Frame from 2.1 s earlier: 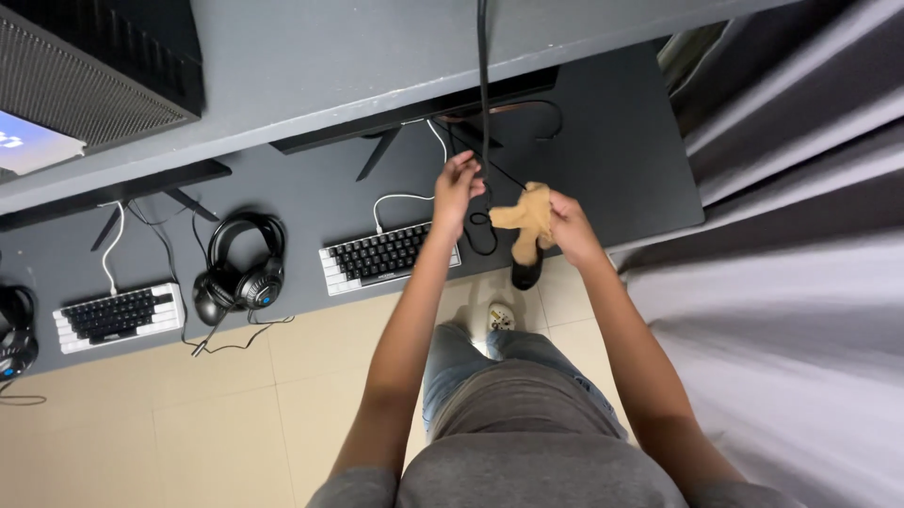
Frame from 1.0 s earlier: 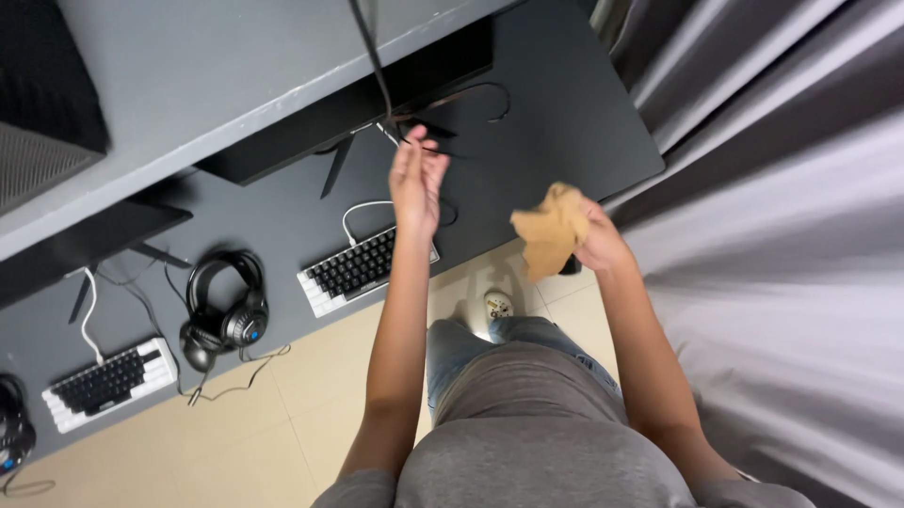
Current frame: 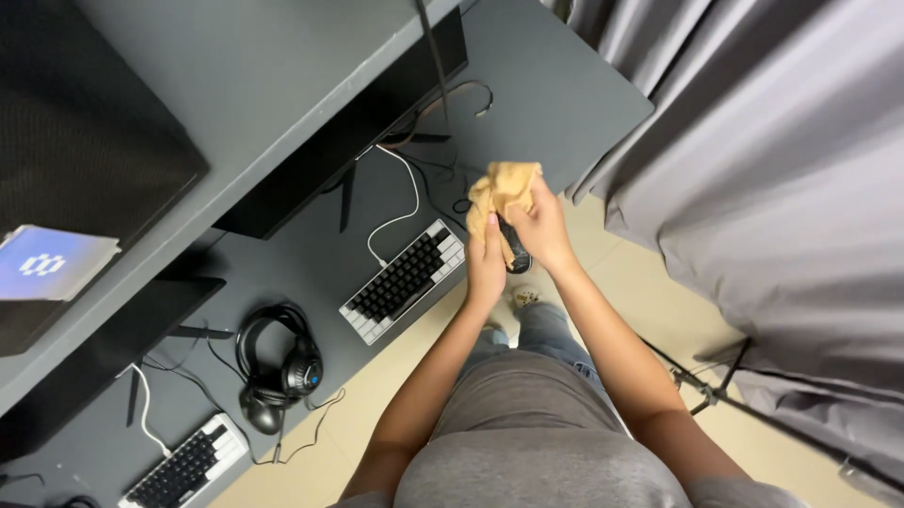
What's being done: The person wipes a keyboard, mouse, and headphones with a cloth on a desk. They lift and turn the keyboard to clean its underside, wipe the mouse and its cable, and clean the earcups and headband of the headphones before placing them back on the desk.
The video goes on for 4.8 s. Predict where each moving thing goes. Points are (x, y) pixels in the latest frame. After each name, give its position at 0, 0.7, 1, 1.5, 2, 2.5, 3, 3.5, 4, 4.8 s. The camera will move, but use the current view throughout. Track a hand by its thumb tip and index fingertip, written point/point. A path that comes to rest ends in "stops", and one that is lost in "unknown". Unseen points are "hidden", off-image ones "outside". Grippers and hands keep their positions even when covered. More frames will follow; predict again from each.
tan cleaning cloth: (503, 195) (543, 199) (554, 207) (561, 194) (533, 212) (513, 218) (519, 226) (516, 230) (498, 242) (478, 248)
black wired mouse: (516, 247) (506, 199) (522, 189) (527, 236) (495, 241) (471, 245) (450, 222) (452, 213) (510, 164) (510, 164)
black headphone cable: (442, 85) (442, 85) (442, 85) (442, 85) (442, 85) (442, 85) (442, 85) (442, 85) (392, 191) (514, 135)
left hand: (492, 219)/(492, 200) (497, 195)/(504, 183) (516, 208)/(513, 185) (517, 214)/(528, 195) (495, 206)/(531, 201) (450, 233)/(467, 227) (446, 211)/(431, 213) (460, 219)/(431, 211) (448, 251)/(451, 245) (430, 176)/(432, 175)
right hand: (509, 206)/(505, 171) (541, 226)/(537, 213) (526, 248)/(537, 217) (553, 227)/(549, 202) (526, 251)/(524, 237) (537, 217)/(523, 204) (532, 205)/(507, 207) (526, 209)/(501, 216) (507, 214)/(480, 227) (489, 219)/(465, 229)

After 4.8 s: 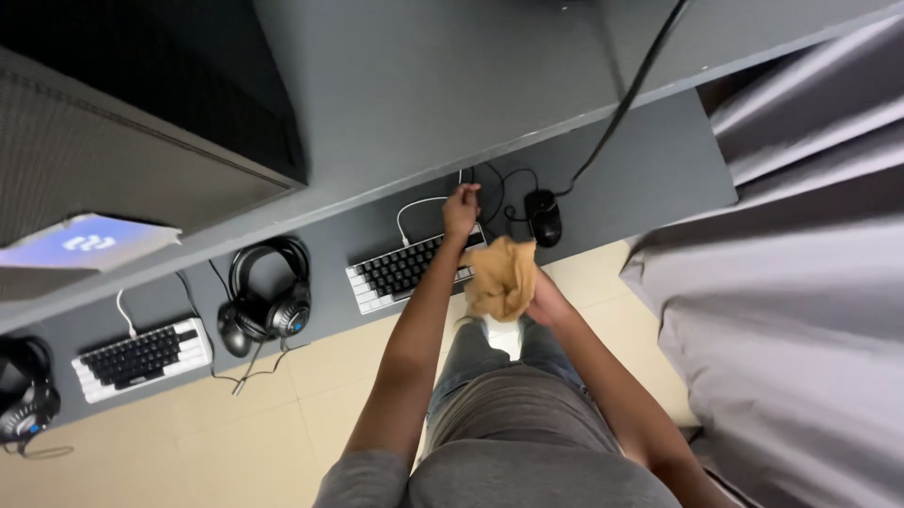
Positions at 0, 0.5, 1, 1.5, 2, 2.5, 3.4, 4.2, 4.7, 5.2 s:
tan cleaning cloth: (500, 278) (475, 237) (478, 228) (481, 219) (524, 284) (584, 269) (566, 218) (773, 256) (588, 268) (580, 256)
black headphone cable: (572, 183) (543, 126) (519, 117) (546, 142) (618, 222) (717, 248) (711, 217) (667, 274) (691, 245) (741, 250)
left hand: (475, 188)/(476, 187) (454, 193)/(452, 185) (475, 207)/(481, 213) (456, 192)/(462, 186) (472, 187)/(475, 182) (556, 250)/(569, 237) (574, 254)/(569, 258) (548, 225)/(549, 222) (554, 183)/(546, 186) (581, 251)/(578, 242)
right hand: (522, 255)/(494, 255) (459, 164)/(452, 160) (442, 141)/(433, 137) (485, 200)/(477, 203) (528, 267)/(527, 260) (580, 262)/(586, 267) (589, 229)/(578, 222) (843, 313)/(824, 248) (618, 277)/(603, 245) (597, 235)/(579, 237)

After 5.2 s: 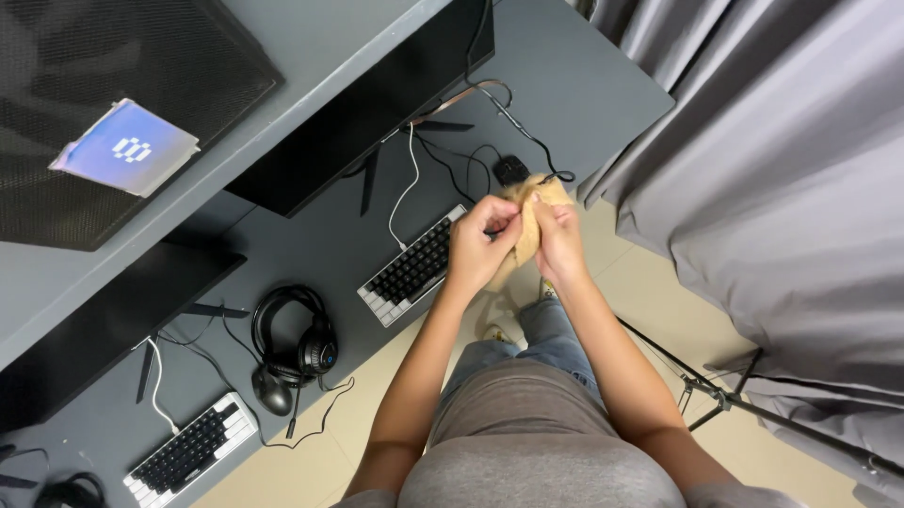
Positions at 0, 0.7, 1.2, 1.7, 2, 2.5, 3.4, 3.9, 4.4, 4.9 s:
tan cleaning cloth: (528, 223) (544, 204) (548, 199) (542, 207) (546, 204) (542, 211) (547, 199) (541, 202) (537, 217) (539, 187)
black headphone cable: (548, 158) (553, 152) (574, 144) (564, 150) (568, 150) (560, 152) (558, 150) (546, 152) (521, 154) (479, 149)
left hand: (519, 217)/(513, 209) (525, 221)/(515, 209) (528, 220)/(516, 206) (510, 218)/(507, 204) (520, 225)/(504, 210) (516, 226)/(512, 217) (516, 219)/(509, 202) (508, 207)/(505, 194) (510, 209)/(501, 204) (519, 231)/(513, 230)
right hand: (536, 198)/(521, 205) (551, 199)/(543, 187) (560, 202)/(555, 178) (542, 215)/(540, 188) (545, 216)/(546, 183) (552, 212)/(545, 185) (537, 197)/(535, 183) (543, 194)/(532, 183) (540, 194)/(532, 193) (565, 165)/(552, 161)

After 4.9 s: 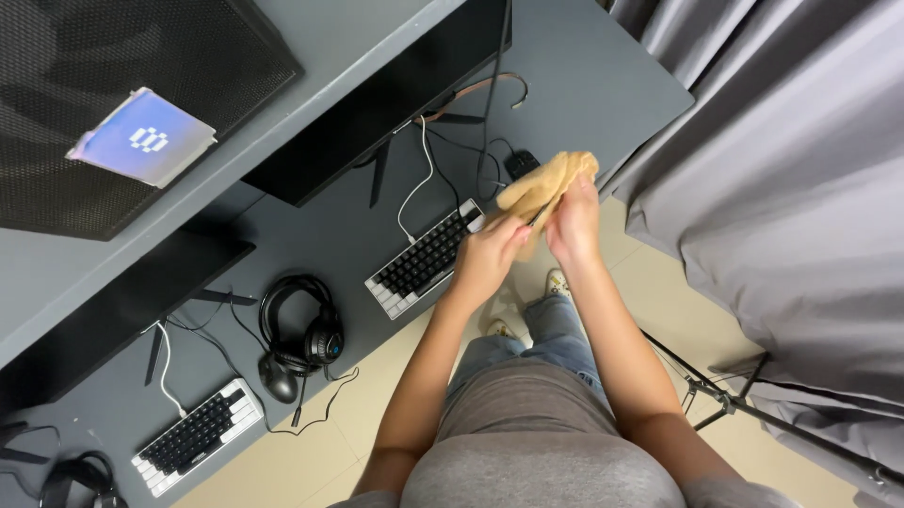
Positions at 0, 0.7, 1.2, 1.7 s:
tan cleaning cloth: (545, 188) (539, 215) (544, 199) (539, 195)
black headphone cable: (486, 148) (580, 135) (605, 118) (589, 89)
left hand: (525, 231)/(519, 230) (530, 253)/(520, 243) (508, 251)/(505, 245) (504, 241)/(495, 228)
right hand: (572, 166)/(559, 162) (557, 202)/(540, 196) (574, 172)/(556, 163) (567, 146)/(546, 145)

